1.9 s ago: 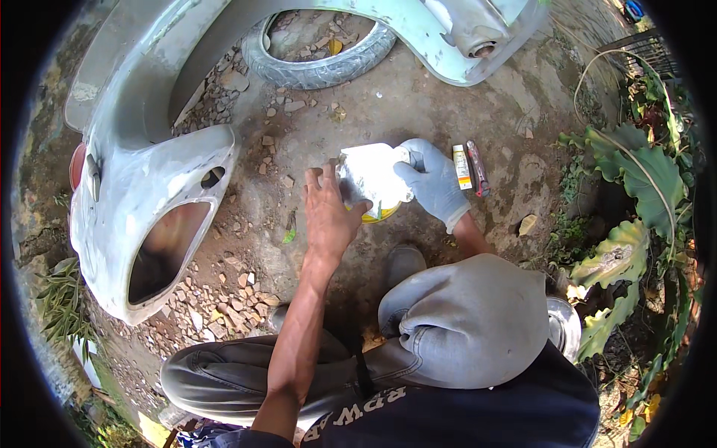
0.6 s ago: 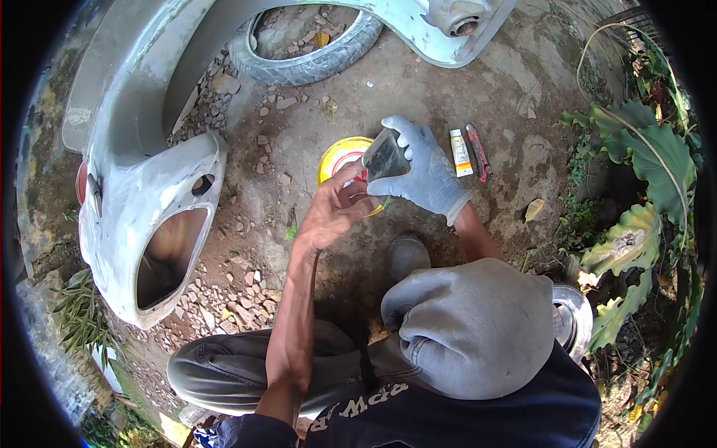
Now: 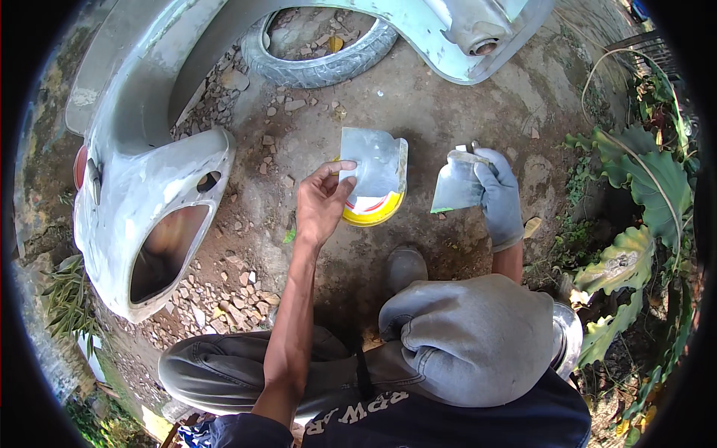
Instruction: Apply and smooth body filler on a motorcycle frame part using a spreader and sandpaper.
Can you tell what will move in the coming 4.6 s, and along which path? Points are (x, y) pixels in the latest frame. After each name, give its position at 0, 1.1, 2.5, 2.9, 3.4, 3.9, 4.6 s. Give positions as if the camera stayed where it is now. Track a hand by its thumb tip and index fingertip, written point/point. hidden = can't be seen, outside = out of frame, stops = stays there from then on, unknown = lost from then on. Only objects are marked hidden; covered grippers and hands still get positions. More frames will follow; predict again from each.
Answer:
wide metal putty spreader: (372, 161) (391, 169) (381, 182) stops
small green-edged metal spreader: (457, 185) (375, 256) stops
red utility knife: hidden (496, 180) (416, 185) (423, 185) (437, 188) (435, 188) (443, 195)
left hand: (353, 183)/(352, 169) (419, 210)/(421, 189) (407, 181)/(425, 165) (420, 187)/(435, 168) (432, 191)/(431, 181) (436, 201)/(423, 191) (441, 217)/(442, 194)
right hand: (478, 164)/(473, 150) (490, 177)/(494, 170) (442, 210)/(425, 194) (439, 201)/(436, 211) (443, 202)/(432, 196) (441, 208)/(444, 199) (446, 222)/(441, 187)

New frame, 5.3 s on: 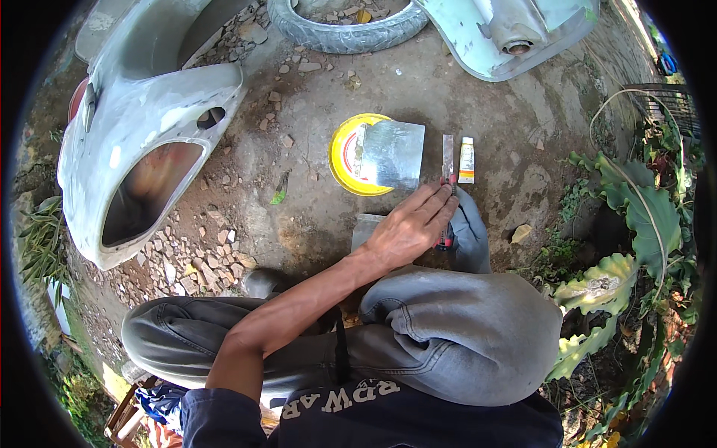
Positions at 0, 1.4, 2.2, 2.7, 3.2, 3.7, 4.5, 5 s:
wide metal putty spreader: (393, 155) (388, 158) (385, 155) (388, 156) (386, 159) (383, 165) (382, 176) (388, 174)
red utility knife: (449, 185) (417, 187) (410, 158) (410, 141) (408, 154) hidden hidden hidden
left hand: (435, 226)/(453, 199) (381, 190)/(354, 134) (380, 184)/(360, 133) (381, 181)/(361, 130) (379, 187)/(358, 136) (380, 190)/(357, 137) (378, 192)/(371, 137) (384, 173)/(368, 139)
right hand: (457, 208)/(448, 185) (422, 197)/(437, 200) (417, 168)/(439, 177) (419, 153)/(442, 161) (418, 163)/(438, 171) (445, 141)/(458, 154) (447, 136)/(458, 144) (449, 157)/(460, 163)

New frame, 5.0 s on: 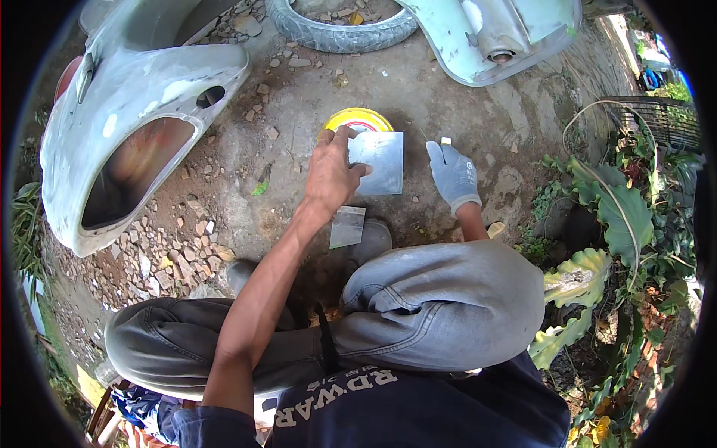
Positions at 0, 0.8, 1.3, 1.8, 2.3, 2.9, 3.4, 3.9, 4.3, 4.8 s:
wide metal putty spreader: (378, 161) (379, 140) (377, 134) (378, 134) (371, 135) (381, 141) (378, 143) (380, 140) (381, 142) (389, 141)
red utility knife: hidden hidden (396, 134) (390, 165) (384, 151) (407, 139) (401, 148) (393, 159) (436, 136) (411, 146)
left hand: (365, 167)/(352, 134) (361, 138)/(353, 114) (368, 128)/(366, 106) (367, 126)/(358, 103) (361, 127)/(350, 104) (365, 136)/(349, 123) (364, 137)/(350, 124) (364, 135)/(352, 122) (360, 132)/(350, 120) (371, 141)/(370, 113)
right hand: (426, 155)/(436, 162) (430, 188)/(426, 187) (412, 148)/(407, 133) (413, 175)/(401, 158) (408, 166)/(391, 147) (419, 159)/(416, 137) (415, 168)/(408, 142) (411, 173)/(403, 151) (440, 153)/(441, 136) (428, 159)/(419, 143)

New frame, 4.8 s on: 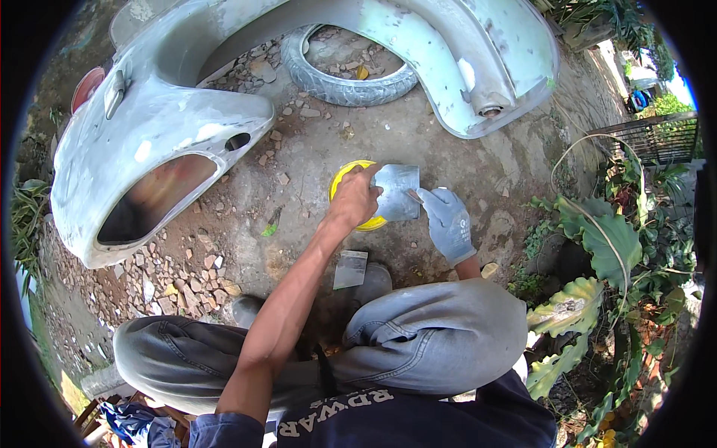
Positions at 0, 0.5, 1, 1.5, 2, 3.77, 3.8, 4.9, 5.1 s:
wide metal putty spreader: (394, 192) (394, 193) (390, 193) (394, 188) (391, 202) (392, 208) (392, 209) (384, 205) (392, 197)
red utility knife: (413, 196) (405, 191) (403, 189) (391, 213) (405, 195) (400, 202) (399, 203) (429, 249) (416, 197)
left hand: (378, 191)/(378, 165) (377, 185)/(372, 162) (374, 185)/(370, 162) (376, 184)/(371, 165) (378, 190)/(372, 172) (381, 193)/(375, 177) (381, 193)/(376, 177) (378, 184)/(368, 164) (395, 176)/(401, 161)
right hand: (429, 207)/(421, 193) (419, 204)/(410, 187) (420, 203)/(408, 185) (412, 229)/(400, 208) (415, 207)/(408, 193) (413, 209)/(402, 195) (412, 213)/(401, 198) (437, 218)/(431, 212) (425, 203)/(426, 187)

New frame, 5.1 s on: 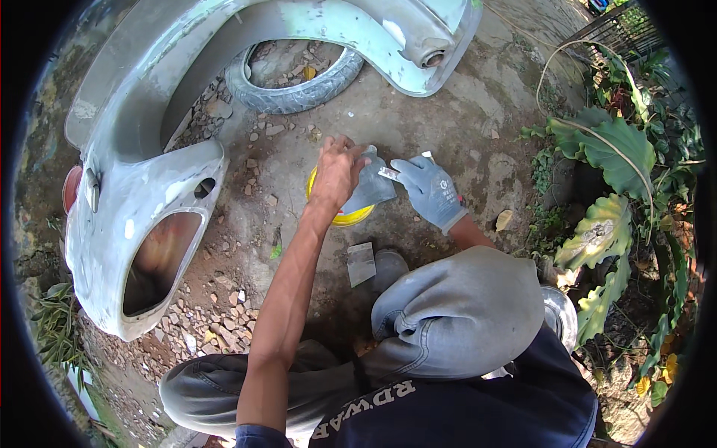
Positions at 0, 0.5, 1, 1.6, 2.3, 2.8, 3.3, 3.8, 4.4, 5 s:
wide metal putty spreader: (370, 184) (366, 180) (357, 184) (361, 182) (364, 170) stops
red utility knife: (392, 175) (382, 168) (372, 190) (378, 189) (380, 173) (380, 183) (384, 192) (370, 170) (432, 217) (432, 224)
left hand: (365, 162)/(365, 146) (368, 156)/(366, 141) (359, 161)/(356, 145) (362, 161)/(362, 147) (354, 144)/(356, 136) (354, 146)/(357, 139) (351, 143)/(352, 136) (352, 142)/(353, 134) (346, 146)/(346, 137) (351, 177)/(347, 160)
right hand: (404, 177)/(399, 161) (402, 177)/(383, 162) (396, 198)/(374, 185) (398, 198)/(379, 182) (401, 181)/(381, 167) (397, 192)/(381, 175) (400, 195)/(384, 180) (392, 178)/(372, 168) (419, 182)/(414, 180) (411, 187)/(409, 181)

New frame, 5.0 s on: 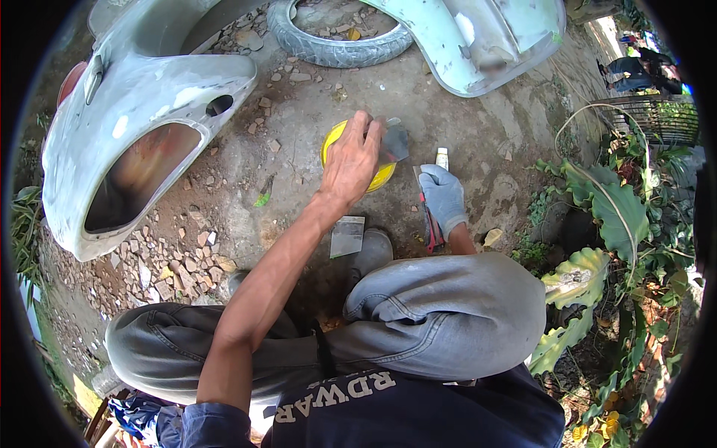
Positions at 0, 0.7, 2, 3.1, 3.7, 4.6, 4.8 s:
wide metal putty spreader: (392, 141) (368, 163) (368, 151) (373, 154) (375, 151) (382, 155) (377, 157)
red utility knife: (429, 217) (431, 204) (389, 148) (389, 170) (389, 167) (398, 139) (392, 142)
left hand: (374, 144)/(378, 126) (335, 195)/(350, 172) (356, 136)/(344, 122) (359, 141)/(346, 125) (361, 136)/(348, 121) (371, 140)/(346, 133) (367, 140)/(342, 130)
right hand: (421, 176)/(420, 169) (433, 174)/(431, 162) (403, 159)/(392, 143) (404, 182)/(392, 165) (405, 183)/(394, 167) (409, 146)/(400, 136) (404, 151)/(394, 140)

